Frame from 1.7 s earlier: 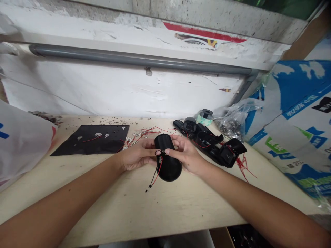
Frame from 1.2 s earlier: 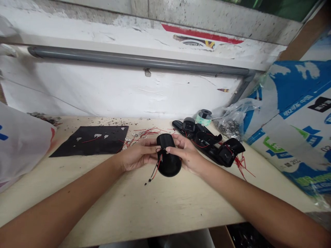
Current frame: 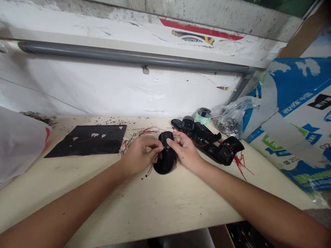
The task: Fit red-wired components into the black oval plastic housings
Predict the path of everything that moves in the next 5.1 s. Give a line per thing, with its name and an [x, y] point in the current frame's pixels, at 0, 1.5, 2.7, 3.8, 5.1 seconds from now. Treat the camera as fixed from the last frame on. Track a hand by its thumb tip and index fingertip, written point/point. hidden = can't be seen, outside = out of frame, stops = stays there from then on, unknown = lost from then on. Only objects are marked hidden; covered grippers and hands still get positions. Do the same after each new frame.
left hand: [164, 146]/[162, 153] [160, 151]/[162, 160] [161, 145]/[164, 145] [162, 142]/[164, 141] [163, 149]/[165, 156]
right hand: [167, 138]/[171, 135] [164, 141]/[173, 140] [164, 146]/[162, 140] [168, 146]/[166, 138] [166, 145]/[171, 144]

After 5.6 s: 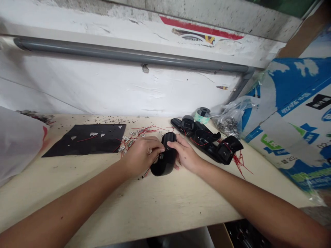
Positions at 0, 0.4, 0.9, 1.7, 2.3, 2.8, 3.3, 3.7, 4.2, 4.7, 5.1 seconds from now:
left hand: [163, 147]/[165, 154] [162, 148]/[164, 153] [162, 148]/[165, 154] [161, 136]/[162, 133] [166, 148]/[167, 146] [165, 149]/[168, 146] [165, 148]/[166, 146] [161, 140]/[163, 140] [162, 146]/[163, 153] [159, 148]/[160, 157] [159, 148]/[160, 157]
right hand: [166, 143]/[170, 143] [166, 143]/[169, 143] [166, 144]/[170, 143] [169, 140]/[166, 138] [165, 144]/[164, 138] [165, 147]/[163, 139] [167, 148]/[163, 138] [169, 141]/[168, 137] [167, 144]/[166, 140] stops

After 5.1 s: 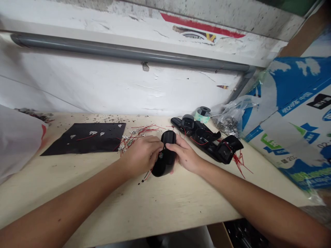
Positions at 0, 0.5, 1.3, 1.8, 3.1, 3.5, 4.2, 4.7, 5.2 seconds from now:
left hand: [159, 147]/[160, 156] [157, 147]/[158, 155] [161, 147]/[162, 151] [160, 145]/[163, 152] [160, 139]/[162, 144] [163, 146]/[165, 148] [158, 147]/[164, 152] [161, 146]/[164, 152] [160, 139]/[163, 142]

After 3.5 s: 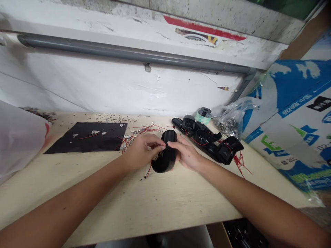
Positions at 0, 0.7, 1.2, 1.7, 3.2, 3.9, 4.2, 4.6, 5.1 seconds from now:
left hand: [164, 146]/[166, 148] [159, 147]/[165, 152] [162, 146]/[165, 152] [162, 139]/[164, 142] [165, 149]/[165, 150] [165, 150]/[164, 151] [163, 148]/[165, 149] [165, 150]/[166, 150] [165, 152]/[166, 152]
right hand: [167, 143]/[166, 139] [166, 144]/[166, 139] [167, 143]/[167, 138] [168, 143]/[167, 138] [165, 150]/[164, 142] stops

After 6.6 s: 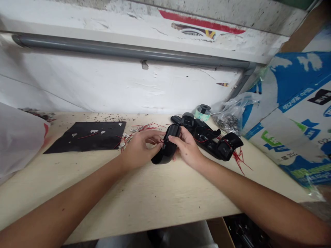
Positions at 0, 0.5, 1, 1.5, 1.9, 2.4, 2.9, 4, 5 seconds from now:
black oval plastic housing with wires: [167, 145] [169, 144] [168, 145] [169, 145] [170, 144] [173, 135] [173, 137] [171, 138] [170, 148]
left hand: [163, 144]/[166, 135] [162, 142]/[169, 136] [162, 145]/[168, 145] [162, 148]/[168, 149] [161, 147]/[171, 148] [159, 142]/[166, 135] [163, 148]/[169, 144] [170, 151]/[171, 141] [142, 132]/[140, 132]
right hand: [167, 136]/[173, 133] [168, 135]/[174, 132] [167, 137]/[173, 134] [168, 138]/[174, 135] [170, 137]/[175, 133] [178, 128]/[181, 126] [176, 130]/[179, 127] [173, 133]/[178, 132] [171, 132]/[168, 125]

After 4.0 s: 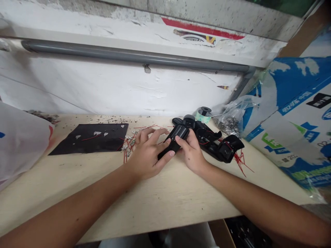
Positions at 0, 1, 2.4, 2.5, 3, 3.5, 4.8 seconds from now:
black oval plastic housing with wires: [174, 141] [172, 150] [168, 153] stops
small red-wired component: hidden [147, 137] [169, 136] [171, 134] [169, 138] [169, 135] [173, 138]
left hand: [173, 153]/[173, 143] [144, 134]/[142, 134] [163, 139]/[167, 132] [163, 138]/[164, 125] [166, 141]/[168, 142] [161, 138]/[165, 138] [165, 141]/[169, 141]
right hand: [176, 136]/[180, 134] [173, 134]/[170, 127] [171, 138]/[167, 137] [172, 136]/[169, 137] [168, 140]/[166, 141] [174, 136]/[170, 134] [167, 141]/[166, 141]

